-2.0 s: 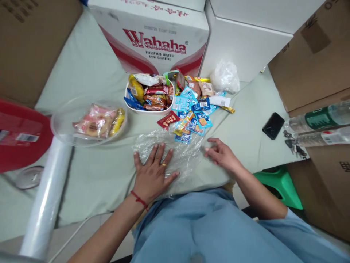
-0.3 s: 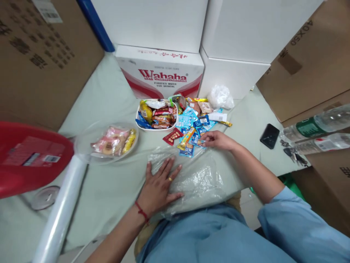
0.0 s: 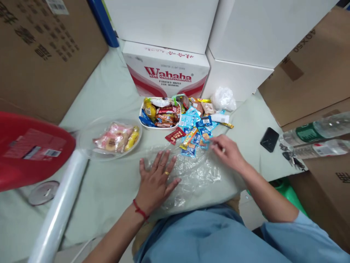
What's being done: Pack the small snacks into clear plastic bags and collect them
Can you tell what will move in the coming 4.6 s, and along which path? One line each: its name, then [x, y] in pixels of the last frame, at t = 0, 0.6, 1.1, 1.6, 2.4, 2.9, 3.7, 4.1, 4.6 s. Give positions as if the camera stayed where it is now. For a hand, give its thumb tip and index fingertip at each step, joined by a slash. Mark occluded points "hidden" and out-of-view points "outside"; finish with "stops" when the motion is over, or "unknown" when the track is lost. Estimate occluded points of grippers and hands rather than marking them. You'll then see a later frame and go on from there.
clear plastic wrap sheet: [189, 178] [196, 176] [195, 174] [197, 175] [192, 175] [192, 175] [191, 169] [190, 166] [188, 167]
brown snack packet: [197, 107] [197, 107] [201, 107] [205, 133] [199, 166] [194, 168] [197, 170] [197, 170] [195, 168]
left hand: [180, 179]/[177, 158] [171, 187]/[169, 166] [169, 184]/[168, 166] [170, 184]/[168, 165] [170, 187]/[176, 172] [187, 217]/[184, 190] [167, 169]/[164, 164] [165, 182]/[171, 170] [190, 181]/[198, 171]
right hand: [211, 148]/[207, 142] [208, 126]/[204, 127] [196, 113]/[197, 105] [207, 126]/[210, 126] [199, 170]/[193, 161] [194, 175]/[188, 163] [212, 164]/[210, 163] [201, 145]/[197, 140] [194, 155]/[193, 158]

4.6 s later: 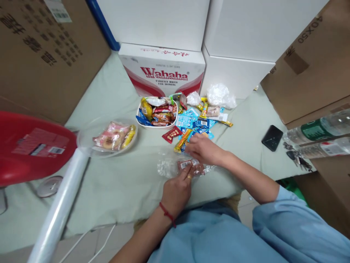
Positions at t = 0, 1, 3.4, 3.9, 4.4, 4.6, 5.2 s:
clear plastic wrap sheet: [183, 165] [187, 169] [91, 131] [95, 133] [99, 134] stops
brown snack packet: [190, 167] [187, 170] [92, 129] [95, 131] [97, 132] stops
clear plastic wrap sheet: [193, 99] [193, 99] [193, 99] [193, 99] [193, 99] [192, 98] [201, 122]
left hand: [185, 179]/[194, 169] [172, 173]/[168, 175] [87, 115]/[69, 119] unknown
right hand: [189, 154]/[189, 156] [190, 178]/[180, 178] [204, 162]/[203, 165] [218, 155]/[215, 157] [217, 107]/[215, 108] [199, 102]/[197, 97] [208, 123]/[211, 125]

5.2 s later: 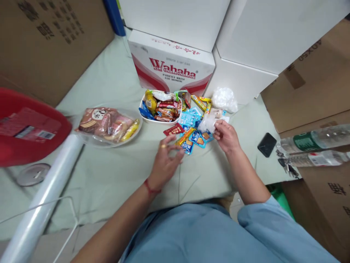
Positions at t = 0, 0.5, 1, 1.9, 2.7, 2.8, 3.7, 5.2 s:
clear plastic wrap sheet: [207, 123] [226, 131] [210, 145] [197, 147] [194, 159] [193, 161] [188, 158] [188, 157]
left hand: [184, 151]/[179, 138] [209, 118]/[199, 101] [204, 146]/[203, 148] [182, 140]/[180, 145] [183, 144]/[180, 151] [181, 144]/[180, 151] [176, 143]/[180, 149] [176, 171]/[178, 166]
right hand: [214, 125]/[216, 126] [234, 139]/[233, 141] [216, 148]/[214, 150] [206, 147]/[206, 145] [205, 146]/[204, 148] [205, 148]/[204, 149] [201, 145]/[200, 147] [213, 146]/[216, 148]

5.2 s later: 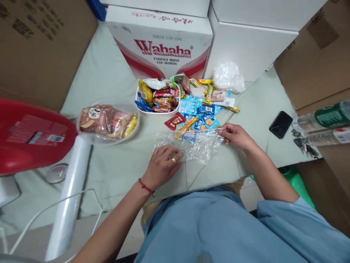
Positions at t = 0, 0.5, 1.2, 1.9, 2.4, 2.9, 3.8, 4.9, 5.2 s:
clear plastic wrap sheet: [191, 146] [190, 149] [196, 156] [192, 153] [199, 155] [197, 155] [193, 155] [199, 155] [200, 155]
left hand: [181, 161]/[182, 155] [186, 157]/[187, 159] [185, 152]/[185, 160] [158, 153]/[157, 161] [177, 156]/[177, 146] [176, 147]/[174, 151] [170, 147]/[170, 156] [172, 148]/[169, 147] [185, 164]/[187, 162]
right hand: [217, 132]/[221, 134] [216, 166]/[212, 172] [207, 160]/[208, 161] [224, 151]/[226, 153] [222, 148]/[212, 134] [219, 150]/[216, 144] [194, 155]/[194, 149] [188, 185]/[185, 183] [187, 185]/[179, 183]

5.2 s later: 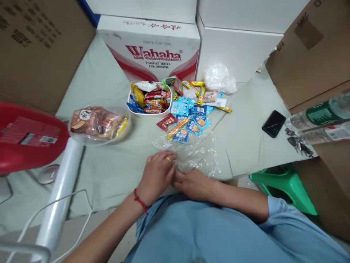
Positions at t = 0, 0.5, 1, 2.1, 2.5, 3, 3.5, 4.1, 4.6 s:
clear plastic wrap sheet: [191, 155] [185, 155] [184, 162] [186, 158] [188, 160] [188, 160] [187, 165] [186, 163] [185, 162]
brown snack packet with red ends: [178, 86] [178, 86] [178, 86] [178, 86] [177, 86] [195, 88] [183, 154] [182, 152] [180, 150]
left hand: [175, 164]/[178, 162] [165, 166]/[169, 164] [172, 172]/[174, 157] [172, 171]/[174, 153] [173, 171]/[174, 155] [174, 171]/[173, 153] [167, 167]/[167, 149] stops
right hand: [178, 186]/[171, 184] [171, 194]/[164, 193] [188, 162]/[187, 146] [217, 150]/[211, 144] [177, 92]/[180, 85] [201, 87]/[201, 87] [187, 149]/[190, 152] [193, 153]/[181, 151] [189, 160]/[180, 153]

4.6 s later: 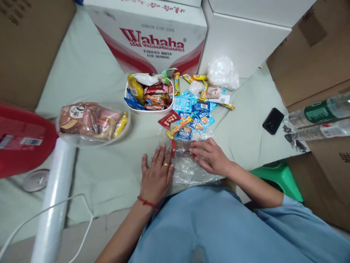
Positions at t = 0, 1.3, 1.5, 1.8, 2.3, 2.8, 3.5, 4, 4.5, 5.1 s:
clear plastic wrap sheet: [190, 161] [186, 160] [187, 161] [187, 160] [182, 162] [178, 163] [181, 151] [179, 147] [183, 146] [184, 152]
brown snack packet with red ends: [184, 149] [186, 152] [186, 152] [186, 152] [186, 152] [186, 152] [186, 152] [186, 152] [190, 157] [194, 163]
mint green snack packet: [170, 73] [168, 70] [194, 77] [198, 122] [180, 154] [183, 151] [185, 146] [185, 146] [191, 147] [189, 154]
left hand: [171, 165]/[173, 149] [158, 174]/[156, 153] [154, 171]/[157, 153] [156, 168]/[157, 154] [158, 170]/[158, 154] [152, 177]/[159, 162] [155, 170]/[155, 171] [139, 155]/[129, 147] [185, 143]/[186, 139] [182, 145]/[174, 129]
right hand: [194, 160]/[185, 152] [177, 64]/[175, 67] [203, 76]/[200, 78] [209, 122]/[207, 122] [181, 169]/[174, 148] [190, 168]/[182, 145] [214, 157]/[206, 156] [206, 128]/[202, 126] [179, 128]/[178, 126] [183, 136]/[182, 138]

